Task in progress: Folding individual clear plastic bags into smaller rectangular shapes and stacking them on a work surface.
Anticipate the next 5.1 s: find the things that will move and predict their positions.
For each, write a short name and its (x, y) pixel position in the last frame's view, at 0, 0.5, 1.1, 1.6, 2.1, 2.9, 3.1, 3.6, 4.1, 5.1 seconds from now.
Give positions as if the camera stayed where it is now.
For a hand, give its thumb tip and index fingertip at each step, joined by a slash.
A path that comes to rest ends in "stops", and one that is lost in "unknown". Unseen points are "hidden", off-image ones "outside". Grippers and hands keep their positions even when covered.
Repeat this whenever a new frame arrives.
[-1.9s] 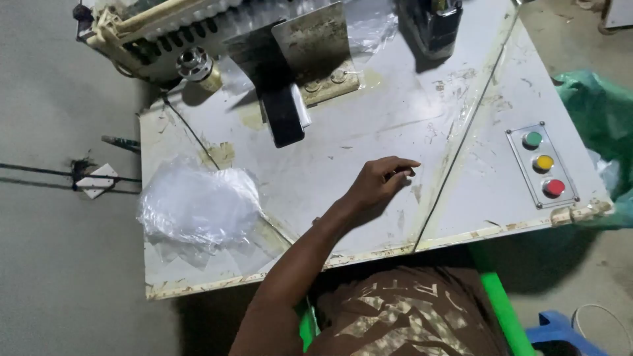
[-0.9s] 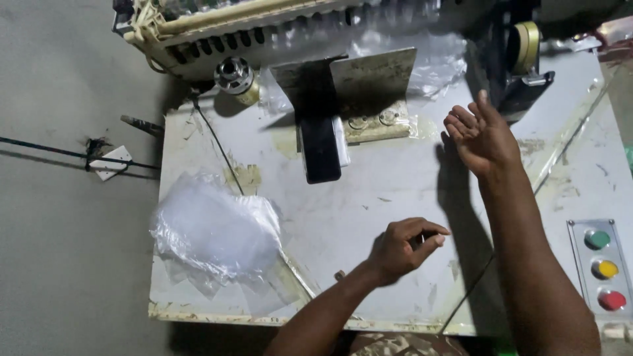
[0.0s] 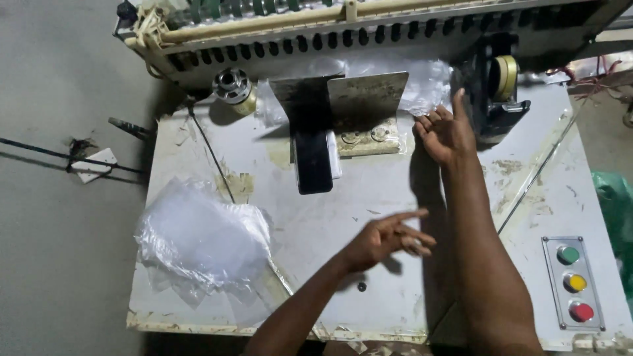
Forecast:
bundle of clear plastic bags: (425, 84) (425, 84) (444, 95) (476, 238) (332, 304) (350, 242) (376, 257) (413, 304) (385, 344) (366, 281)
bundle of clear plastic bags: hidden hidden hidden (435, 136) (425, 225) (473, 227) (477, 238) stops
left hand: (407, 243)/(418, 207) (383, 194)/(382, 177) (396, 200)/(391, 180) (453, 209)/(458, 205) (332, 307)/(317, 309) (334, 242)/(339, 249) (359, 248)/(364, 260) (373, 300)/(376, 294) (359, 353)/(371, 354) (351, 276)/(351, 246)
right hand: (462, 92)/(437, 112) (457, 89)/(433, 114) (444, 99)/(444, 97) (509, 286)/(513, 250) (387, 287)/(357, 239) (474, 214)/(482, 222) (486, 252)/(481, 209) (411, 296)/(407, 279) (422, 355)/(406, 308) (385, 297)/(392, 265)

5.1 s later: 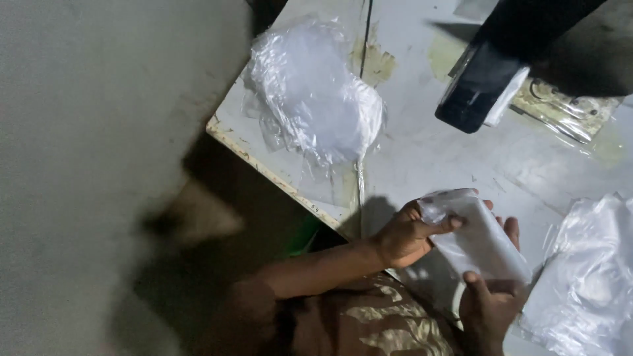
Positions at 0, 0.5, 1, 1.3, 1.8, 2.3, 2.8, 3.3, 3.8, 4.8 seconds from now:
bundle of clear plastic bags: (477, 237) (506, 242) (438, 244) (476, 249) (497, 198) (460, 234) (451, 235) (446, 249) (431, 276) (474, 225)
small clear plastic wrapper bag: hidden (324, 115) (406, 218) (515, 208) (498, 201) (462, 235) (453, 233) (448, 246) (432, 274) (474, 225)
left hand: (462, 222)/(477, 195) (330, 128)/(327, 126) (421, 224)/(429, 225) (465, 231)/(485, 212) (488, 257)/(516, 265) (462, 242)/(481, 203) (450, 239)/(470, 205) (463, 239)/(474, 213) (454, 262)/(463, 253) (451, 244)/(498, 248)
right hand: (467, 260)/(495, 239) (499, 252)/(497, 246) (456, 255)/(448, 245) (521, 277)/(512, 255) (493, 246)/(487, 243) (497, 239)/(475, 233) (431, 250)/(463, 216) (472, 255)/(491, 231) (469, 272)/(471, 274) outside

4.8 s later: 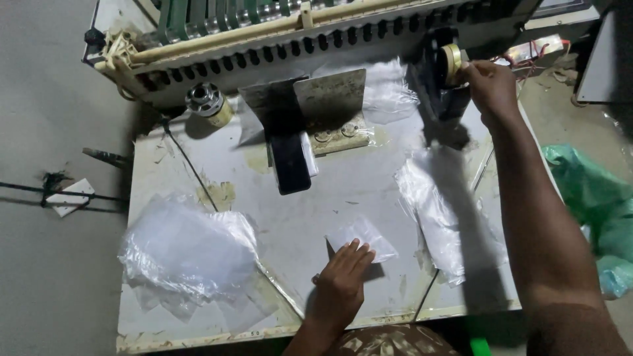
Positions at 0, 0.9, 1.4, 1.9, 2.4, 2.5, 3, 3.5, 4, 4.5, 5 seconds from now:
bundle of clear plastic bags: (361, 244) (407, 271) (466, 223) stops
bundle of clear plastic bags: (445, 213) (445, 213) (452, 212) (402, 328) (374, 326) (376, 336) (380, 272) (353, 286) (388, 232) (373, 250) (393, 303)
small clear plastic wrapper bag: (361, 244) (407, 271) (466, 223) stops
small clear plastic wrapper bag: hidden hidden hidden hidden hidden hidden hidden hidden (224, 254) (293, 245) (365, 272)
left hand: (351, 274)/(372, 251) (401, 252)/(389, 223) (419, 210)/(397, 205) (353, 322)/(370, 322) (353, 346)/outside (336, 338)/(350, 347) (350, 282)/(326, 255) (251, 261)/(247, 245) (240, 260)/(248, 248) (288, 251)/(292, 252) (371, 294)/(378, 279)
right hand: (464, 71)/(458, 73) (430, 237)/(465, 214) (437, 206)/(451, 207) (420, 334)/(395, 324) (401, 339)/(374, 316) (393, 339)/(364, 336) (387, 279)/(382, 268) (356, 291)/(351, 270) (395, 247)/(389, 239) (373, 260)/(373, 247) (402, 302)/(384, 277)

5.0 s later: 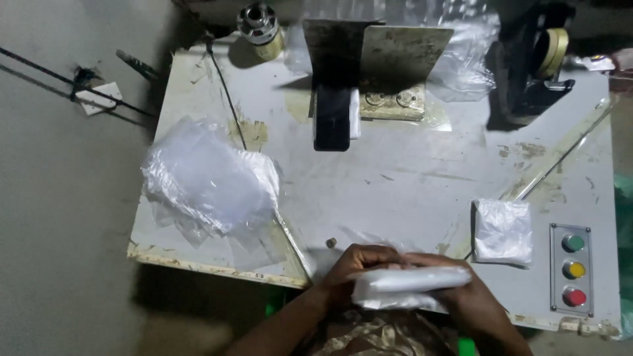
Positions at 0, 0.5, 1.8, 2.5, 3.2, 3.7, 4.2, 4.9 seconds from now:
bundle of clear plastic bags: (408, 285) (407, 213) (392, 231) (389, 271) (394, 195) (399, 218) (418, 212) (482, 247)
small clear plastic wrapper bag: (386, 247) (407, 213) (392, 229) (389, 267) (394, 195) (399, 218) (418, 212) (482, 247)
left hand: (388, 271)/(398, 258) (401, 228)/(410, 215) (388, 240)/(386, 206) (387, 252)/(388, 247) (379, 211)/(399, 192) (389, 241)/(401, 226) (426, 236)/(439, 236) (483, 210)/(477, 189)
right hand: (417, 287)/(404, 258) (411, 230)/(421, 210) (392, 243)/(402, 208) (398, 259)/(394, 254) (527, 119)/(547, 92) (568, 59)/(557, 73) (447, 211)/(450, 204) (497, 264)/(491, 258)

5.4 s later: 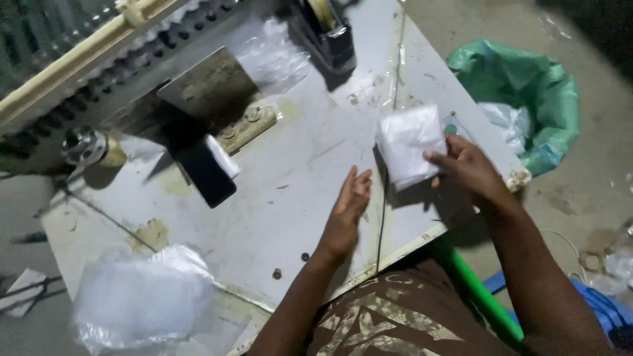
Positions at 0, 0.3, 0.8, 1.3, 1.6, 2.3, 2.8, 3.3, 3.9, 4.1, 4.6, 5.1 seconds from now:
bundle of clear plastic bags: (412, 140) (597, 44) hidden hidden hidden hidden hidden hidden hidden hidden hidden hidden
bundle of clear plastic bags: (413, 150) (589, 54) hidden hidden hidden hidden hidden hidden hidden hidden hidden hidden
small clear plastic wrapper bag: (412, 140) (597, 44) hidden hidden hidden hidden hidden hidden hidden hidden hidden hidden
small clear plastic wrapper bag: (413, 150) (589, 54) hidden hidden hidden hidden hidden hidden hidden hidden hidden hidden
left hand: (361, 188)/(351, 167) (318, 179)/(318, 162) (273, 176)/(268, 160) (282, 170)/(276, 155) (283, 171)/(278, 155) (287, 172)/(280, 154) stops
right hand: (430, 153)/(432, 141) (569, 75)/(586, 60) (529, 93)/(527, 82) (279, 100)/(259, 80) (285, 77)/(281, 61) (269, 19)/(267, 50) (292, 37)/(273, 52) stops

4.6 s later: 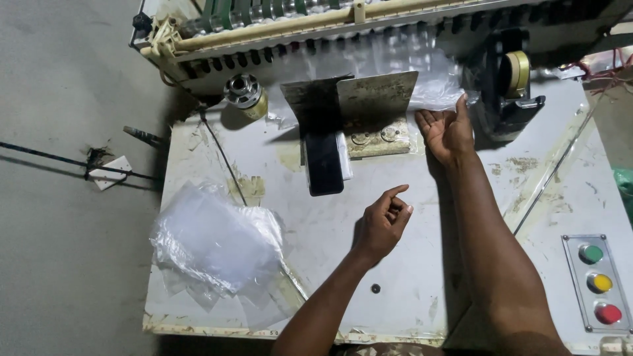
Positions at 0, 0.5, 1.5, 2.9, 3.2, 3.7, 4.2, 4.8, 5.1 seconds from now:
bundle of clear plastic bags: (436, 85) (436, 85) (428, 74) (333, 307) (336, 285) (341, 259) (355, 271) (428, 268) outside
bundle of clear plastic bags: hidden hidden hidden (441, 271) (443, 270) (486, 222) (492, 215) stops
left hand: (407, 209)/(408, 189) (408, 209)/(408, 189) (410, 219)/(411, 198) (339, 296)/(333, 298) (336, 275)/(336, 266) (325, 258)/(307, 252) (344, 265)/(337, 278) (380, 308)/(388, 285) outside
right hand: (467, 92)/(436, 92) (468, 93)/(435, 92) (410, 71)/(408, 78) (391, 295)/(389, 271) (443, 258)/(441, 249) (436, 171)/(436, 142) (408, 209)/(397, 163) (422, 287)/(431, 288) (356, 351)/(344, 325)

